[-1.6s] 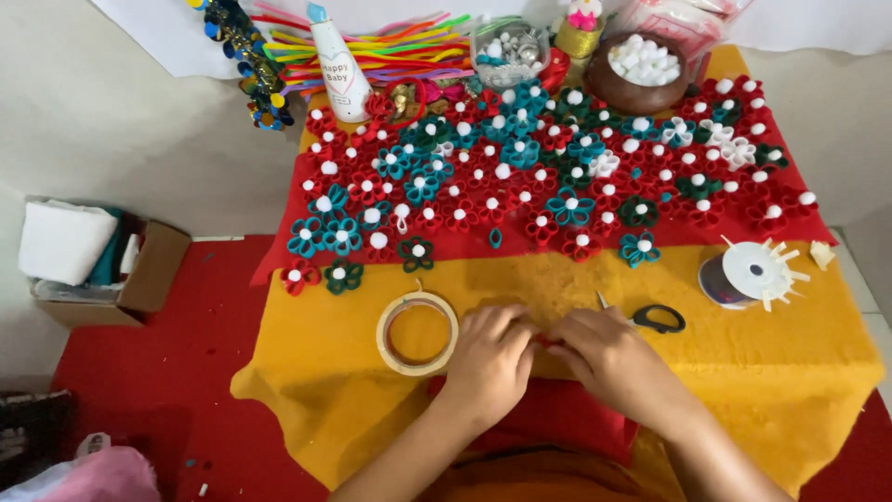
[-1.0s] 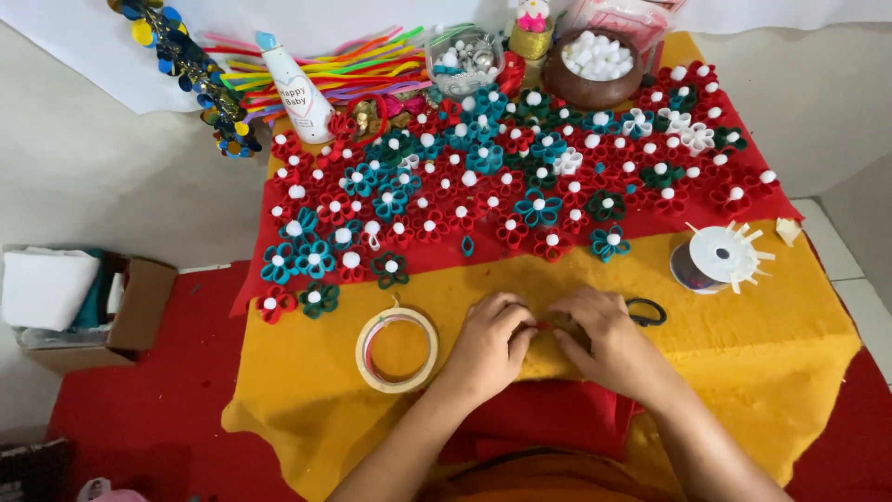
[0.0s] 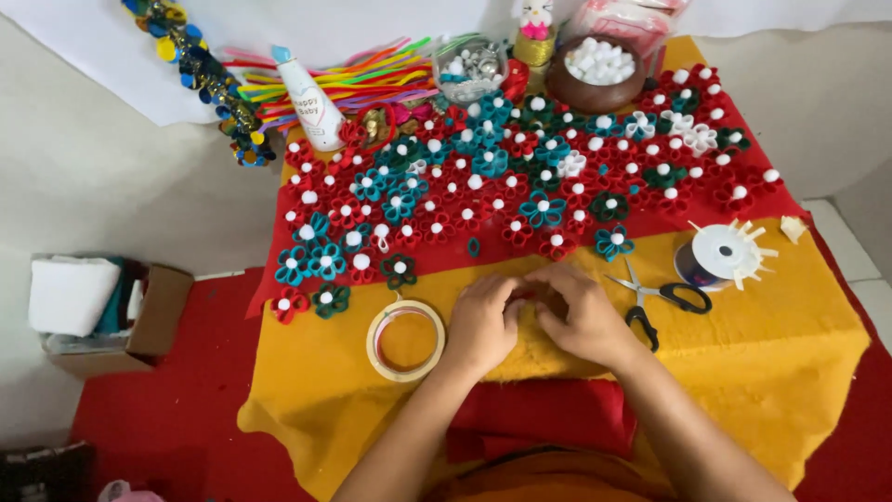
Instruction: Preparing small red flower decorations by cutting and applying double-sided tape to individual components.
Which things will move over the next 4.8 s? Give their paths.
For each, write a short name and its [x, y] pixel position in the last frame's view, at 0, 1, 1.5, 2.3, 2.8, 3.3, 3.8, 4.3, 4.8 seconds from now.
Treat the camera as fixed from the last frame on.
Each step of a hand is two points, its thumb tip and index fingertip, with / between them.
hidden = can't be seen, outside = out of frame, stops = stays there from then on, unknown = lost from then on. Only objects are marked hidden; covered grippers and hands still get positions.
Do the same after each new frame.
left hand: [521, 304]/[522, 289] [506, 296]/[517, 283] [502, 301]/[514, 284] [521, 302]/[522, 301] [513, 303]/[518, 301] [512, 303]/[524, 297] [519, 302]/[531, 301] [513, 300]/[516, 300] [510, 296]/[518, 295]
right hand: [536, 307]/[529, 281] [537, 311]/[524, 278] [540, 310]/[527, 276] [539, 308]/[545, 271] [539, 309]/[541, 285] [536, 317]/[547, 274] [539, 320]/[550, 270] [532, 328]/[539, 278] [560, 287]/[582, 258]

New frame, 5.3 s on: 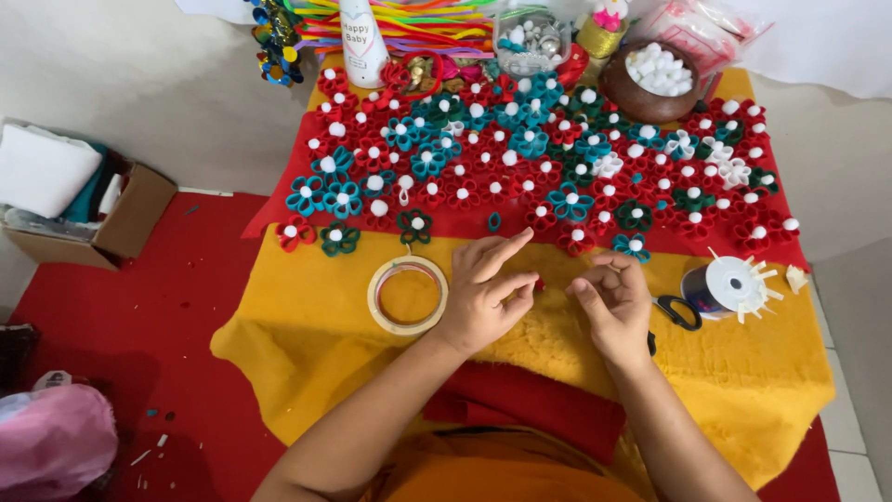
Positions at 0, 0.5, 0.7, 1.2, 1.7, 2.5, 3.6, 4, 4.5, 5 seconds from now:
left hand: [525, 278]/[534, 281] [524, 279]/[531, 281] [525, 280]/[532, 281] [518, 272]/[527, 274] [527, 268]/[516, 278] [522, 289]/[530, 265] [517, 291]/[531, 270] [517, 286]/[528, 263] [521, 286]/[524, 272] [514, 286]/[518, 282]
right hand: [576, 283]/[593, 259] [565, 284]/[576, 259] [570, 283]/[581, 259] [569, 284]/[577, 261] [543, 294]/[550, 279] [542, 306]/[548, 277] [543, 304]/[546, 280] [543, 300]/[549, 278] [544, 307]/[544, 273] [551, 309]/[549, 270]

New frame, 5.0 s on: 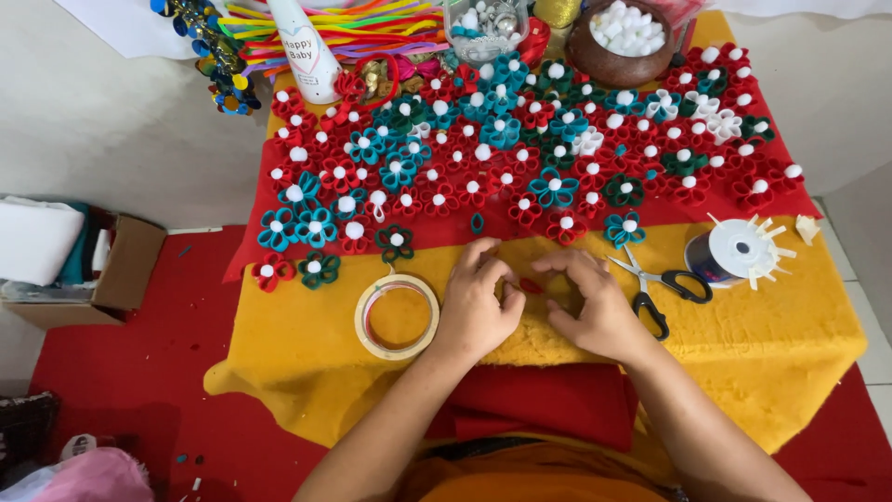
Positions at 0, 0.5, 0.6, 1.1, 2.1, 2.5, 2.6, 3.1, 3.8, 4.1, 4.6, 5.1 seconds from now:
left hand: [504, 287]/[508, 282] [507, 289]/[511, 280] [507, 290]/[511, 279] [508, 291]/[518, 279] [435, 205]/[433, 204] [437, 212]/[441, 208] [434, 213]/[435, 209] [439, 195]/[441, 188] [434, 239]/[430, 211] [413, 241]/[403, 213] [420, 240]/[412, 212] [420, 221]/[416, 209]
right hand: [546, 305]/[536, 266] [541, 306]/[534, 268] [539, 308]/[534, 269] [532, 297]/[539, 264] [543, 285]/[548, 266] stops

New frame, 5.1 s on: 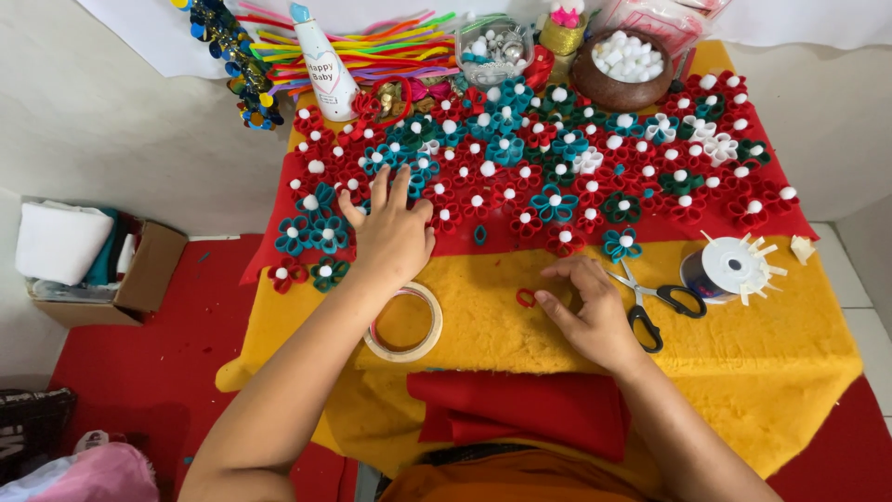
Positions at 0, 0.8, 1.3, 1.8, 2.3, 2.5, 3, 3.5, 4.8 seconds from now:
red felt flower petals: [365, 103] [365, 103] [372, 98] [413, 149] [468, 218] [508, 302] [503, 320] [505, 321] [498, 313]
small white pom-pom: hidden hidden hidden hidden hidden [513, 304] [507, 322] hidden [506, 306]
small red felt piece: hidden hidden hidden hidden hidden hidden [539, 322] [559, 296] [565, 295]
left hand: [427, 229]/[424, 218] [467, 239]/[451, 196] [386, 114]/[382, 101] [357, 83]/[358, 76] [449, 217]/[458, 195] [487, 297]/[506, 297] [489, 323]/[499, 297] [509, 328]/[516, 299] [507, 315]/[501, 303]
right hand: [540, 295]/[546, 275] [539, 295]/[545, 275] [542, 296]/[545, 278] [543, 294]/[545, 278] [559, 282]/[559, 270] [561, 288]/[561, 280] [568, 311]/[560, 302] [577, 311]/[564, 297] [578, 306]/[581, 301]

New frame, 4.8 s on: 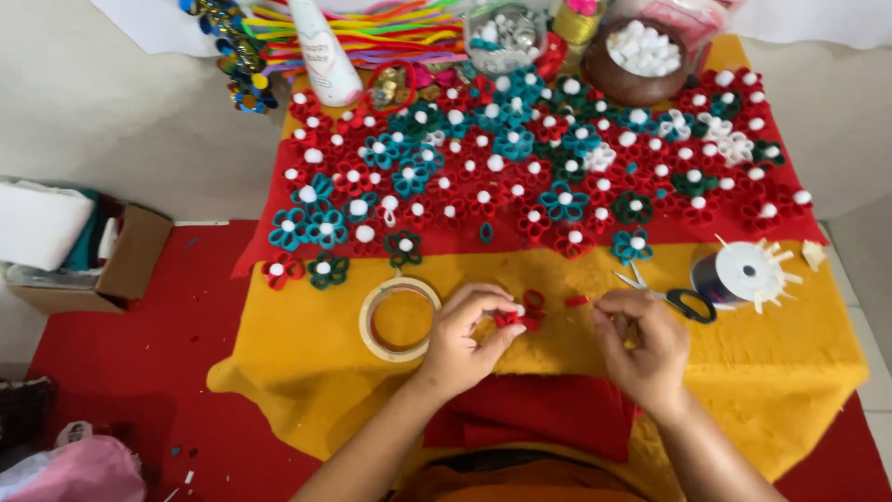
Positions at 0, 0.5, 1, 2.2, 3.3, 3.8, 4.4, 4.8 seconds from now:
red felt flower petals: [513, 319] [522, 307] [503, 311] [527, 327] [534, 330] [546, 324] [535, 333] [533, 345]
small white pom-pom: [520, 311] [526, 303] [568, 302] [540, 329] [563, 334] [586, 265] stops
left hand: [521, 321]/[515, 308] [515, 311]/[515, 294] [515, 321]/[520, 303] [522, 332]/[530, 335] [529, 337]/[525, 334] [530, 332]/[526, 327] [528, 334]/[524, 324] [527, 338]/[522, 334]
right hand: [592, 310]/[596, 306] [535, 331]/[546, 303] [568, 320]/[575, 309] [543, 339]/[542, 319] [561, 340]/[556, 331] [602, 292]/[603, 278] [538, 345]/[541, 337] [538, 353]/[545, 350]

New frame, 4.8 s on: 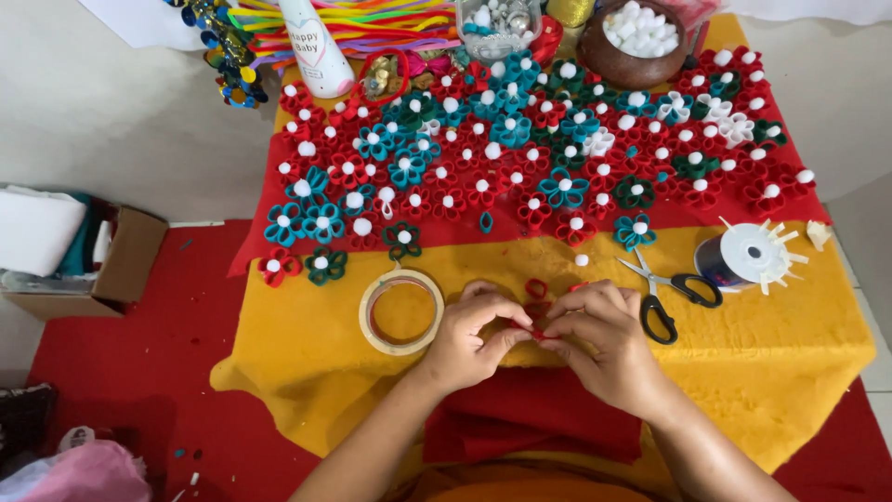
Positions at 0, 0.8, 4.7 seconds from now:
red felt flower petals: [537, 335] [540, 356] [327, 336]
left hand: [530, 328]/[525, 324] [513, 331]/[525, 339] [315, 345]/[334, 334]
right hand: [541, 342]/[548, 340] [543, 365]/[551, 369] outside/[843, 294]

